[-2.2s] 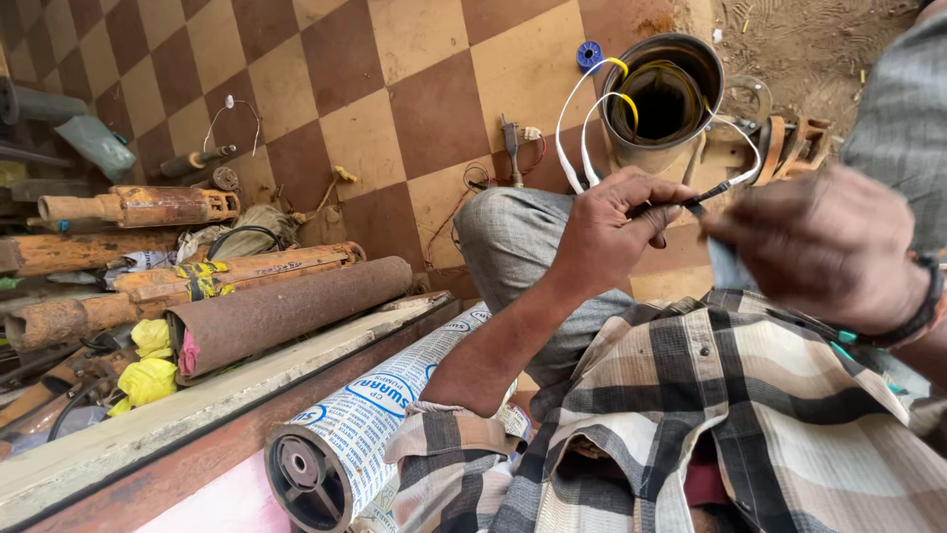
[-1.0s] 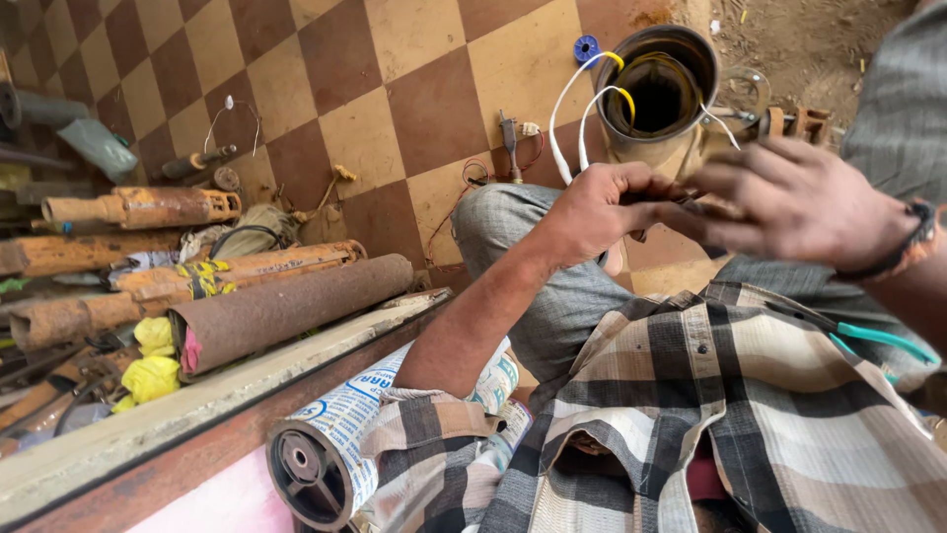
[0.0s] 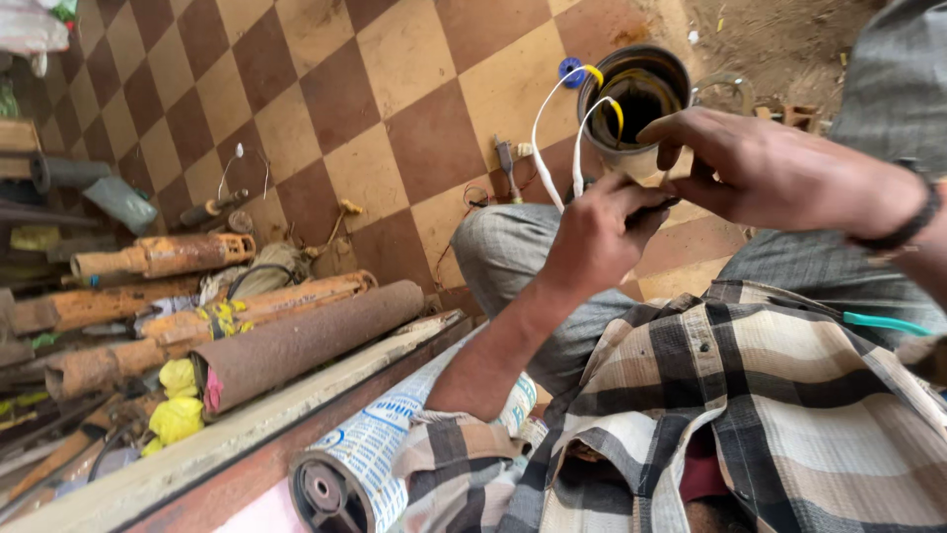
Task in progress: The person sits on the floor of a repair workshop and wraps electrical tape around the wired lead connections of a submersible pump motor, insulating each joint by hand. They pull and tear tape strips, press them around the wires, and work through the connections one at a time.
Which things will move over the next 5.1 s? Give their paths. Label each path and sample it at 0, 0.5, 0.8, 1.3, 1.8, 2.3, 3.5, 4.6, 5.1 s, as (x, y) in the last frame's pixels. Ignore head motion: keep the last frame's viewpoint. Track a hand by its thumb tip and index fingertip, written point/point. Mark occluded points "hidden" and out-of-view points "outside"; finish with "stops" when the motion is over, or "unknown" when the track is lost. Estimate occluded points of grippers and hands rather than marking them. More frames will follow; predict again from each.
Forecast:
black electrical tape strip: (678, 199) (682, 225) (703, 196) (663, 158) (696, 243) (695, 179) (692, 228) (675, 232) (689, 191)
white motor lead wires with yellow sleeves: (658, 206) (673, 205) (689, 215) (668, 198) (660, 207) (684, 208) (675, 205) (666, 214) (676, 217)
left hand: (660, 217)/(659, 199) (665, 221)/(675, 203) (687, 231)/(689, 214) (674, 208)/(665, 190) (658, 226)/(671, 210) (681, 224)/(688, 203) (672, 218)/(681, 200) (659, 227)/(670, 212) (675, 233)/(678, 210)
right hand: (676, 198)/(656, 146) (708, 247)/(681, 244) (716, 196)/(709, 173) (663, 174)/(657, 156) (699, 217)/(662, 209) (696, 164)/(694, 148) (726, 257)/(698, 254) (690, 216)/(664, 162) (698, 175)/(697, 164)

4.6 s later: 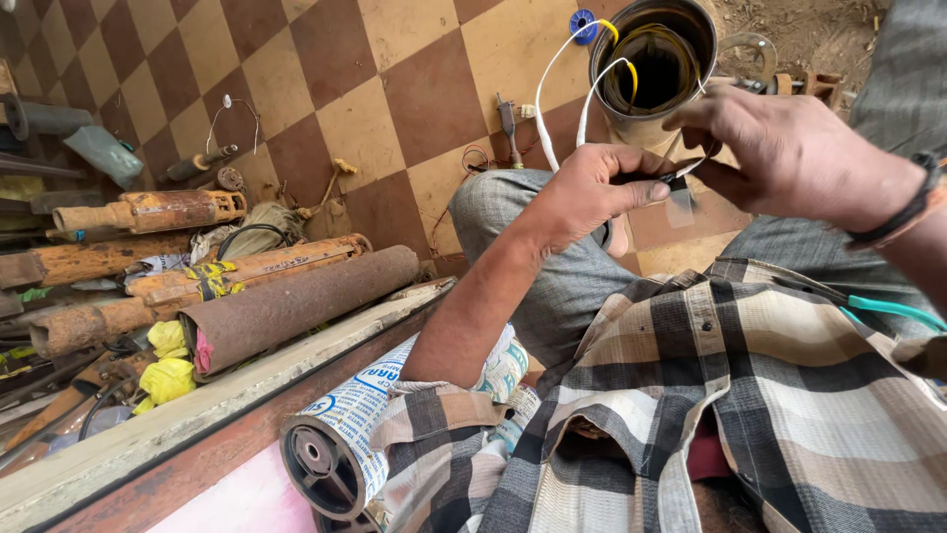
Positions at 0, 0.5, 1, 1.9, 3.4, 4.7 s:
black electrical tape strip: (679, 197) (697, 152) (662, 120) (660, 132) (655, 133) hidden
white motor lead wires with yellow sleeves: (670, 178) (680, 182) (659, 169) (656, 169) (663, 152) (610, 159)
left hand: (662, 192)/(675, 176) (679, 198)/(683, 173) (662, 179)/(656, 162) (665, 180)/(646, 159) (651, 173)/(662, 149) (636, 164)/(633, 152)
right hand: (695, 180)/(671, 121) (708, 133)/(707, 121) (665, 141)/(654, 97) (656, 112)/(657, 94) (660, 131)/(661, 120) (660, 159)/(630, 107)

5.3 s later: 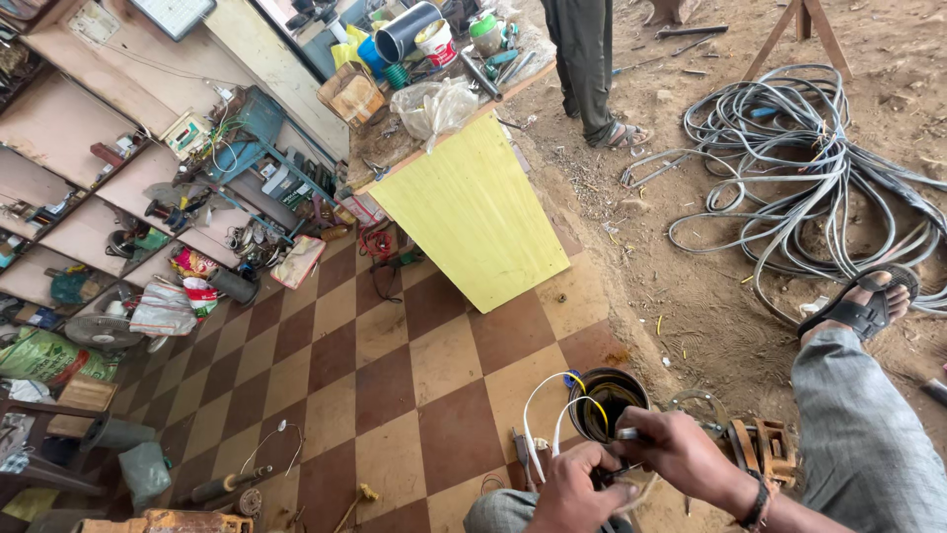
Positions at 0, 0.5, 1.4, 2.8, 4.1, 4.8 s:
black electrical tape strip: (626, 435) (618, 443) (603, 458) (621, 450) (587, 428) (583, 443)
white motor lead wires with yellow sleeves: (610, 471) (608, 474) (609, 482) (615, 478) (598, 445) (570, 434)
left hand: (628, 487)/(618, 471) (619, 481)/(614, 481) (610, 486)/(605, 472) (621, 493)/(608, 483) (595, 451)/(589, 447) (568, 436)/(562, 435)
right hand: (619, 449)/(625, 443) (628, 475)/(607, 443) (613, 462)/(598, 433) (620, 451)/(617, 442) (632, 419)/(613, 399) (644, 400)/(640, 390)

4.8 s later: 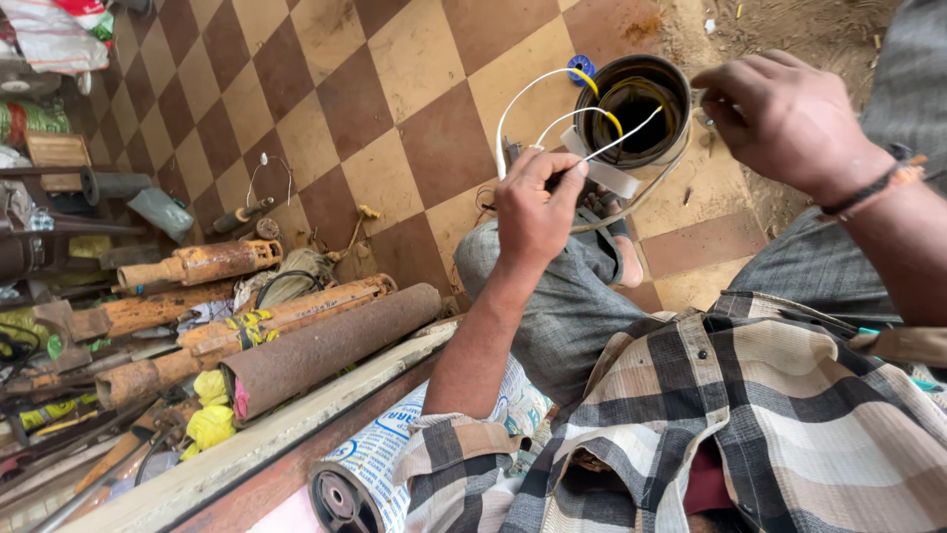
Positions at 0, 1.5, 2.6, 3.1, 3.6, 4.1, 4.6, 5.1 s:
black electrical tape strip: (601, 172) (548, 230) (556, 226) (536, 223) (536, 224) (536, 226) (535, 222) (572, 184)
white motor lead wires with yellow sleeves: (584, 161) (525, 213) (550, 234) (531, 232) (529, 232) (530, 233) (531, 231) (568, 201)
left hand: (581, 165)/(573, 164) (526, 215)/(516, 214) (551, 240)/(541, 230) (534, 235)/(520, 229) (531, 235)/(518, 227) (531, 237)/(519, 230) (534, 235)/(521, 226) (565, 207)/(554, 197)
right hand: (703, 100)/(700, 84) (660, 181)/(652, 175) (674, 175)/(664, 161) (658, 274)/(671, 184) (643, 256)/(665, 154) (633, 263)/(652, 162) (642, 249)/(664, 155) (652, 244)/(645, 185)

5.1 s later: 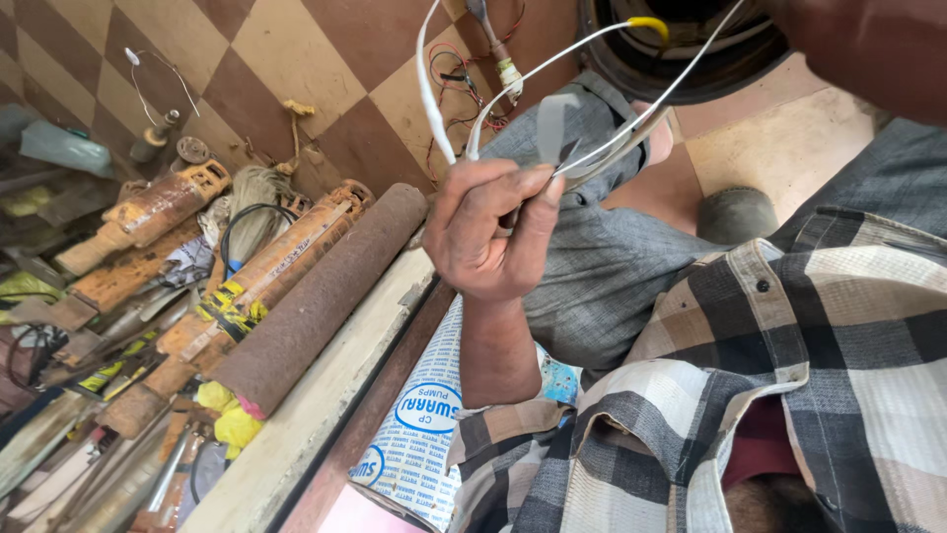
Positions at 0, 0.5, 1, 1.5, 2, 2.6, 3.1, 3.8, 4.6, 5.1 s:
black electrical tape strip: (562, 141) (587, 141) (668, 189) (698, 226) (671, 80) (693, 204) (735, 232) (689, 157) (661, 85) (665, 121)
white motor lead wires with yellow sleeves: (559, 173) (595, 170) (645, 178) (671, 174) (685, 166) (677, 157) (679, 180) (678, 160) (707, 165) (696, 191)
left hand: (556, 179)/(537, 174) (591, 178)/(577, 172) (641, 190)/(633, 172) (655, 184)/(674, 164) (689, 173)/(660, 166) (680, 172)/(677, 156) (687, 212)/(701, 160) (688, 185)/(682, 155) (683, 182)/(692, 164) (673, 200)/(684, 192)
right hand: (691, 186)/(682, 87) (755, 146)/(757, 82) (673, 136)/(640, 115) (732, 231)/(687, 235) (662, 74)/(657, 67) (778, 102)/(738, 35) (750, 194)/(690, 208) (698, 160)/(623, 91) (663, 114)/(662, 99) (648, 94)/(671, 85)

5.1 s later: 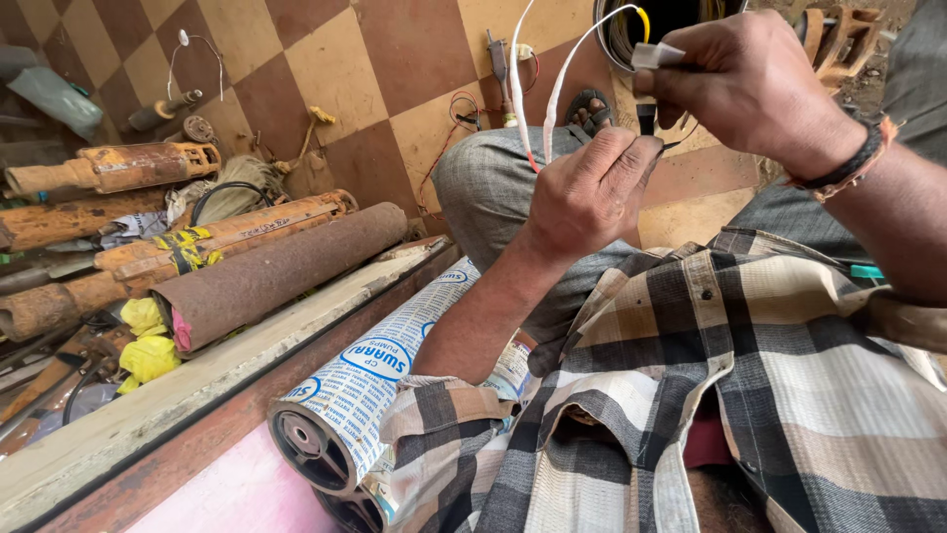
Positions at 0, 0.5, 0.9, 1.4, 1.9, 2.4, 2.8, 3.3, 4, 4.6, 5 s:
black electrical tape strip: (645, 107) (673, 106) (686, 113) (646, 140) (658, 108) (673, 134) (674, 141) (662, 135) (666, 127) (649, 155) (664, 129)
white motor lead wires with yellow sleeves: (661, 147) (679, 145) (661, 140) (636, 141) (663, 137) (654, 146) (658, 153) (655, 147) (668, 145) (643, 158) (665, 147)
left hand: (643, 158)/(654, 141) (660, 157)/(669, 140) (657, 149)/(653, 137) (630, 154)/(646, 140) (665, 149)/(651, 123) (655, 155)/(657, 139) (657, 187)/(662, 155) (657, 157)/(650, 134) (675, 159)/(657, 132) (641, 179)/(656, 141) (661, 157)/(655, 130)
right hand: (639, 78)/(652, 85) (668, 49)/(679, 66) unknown

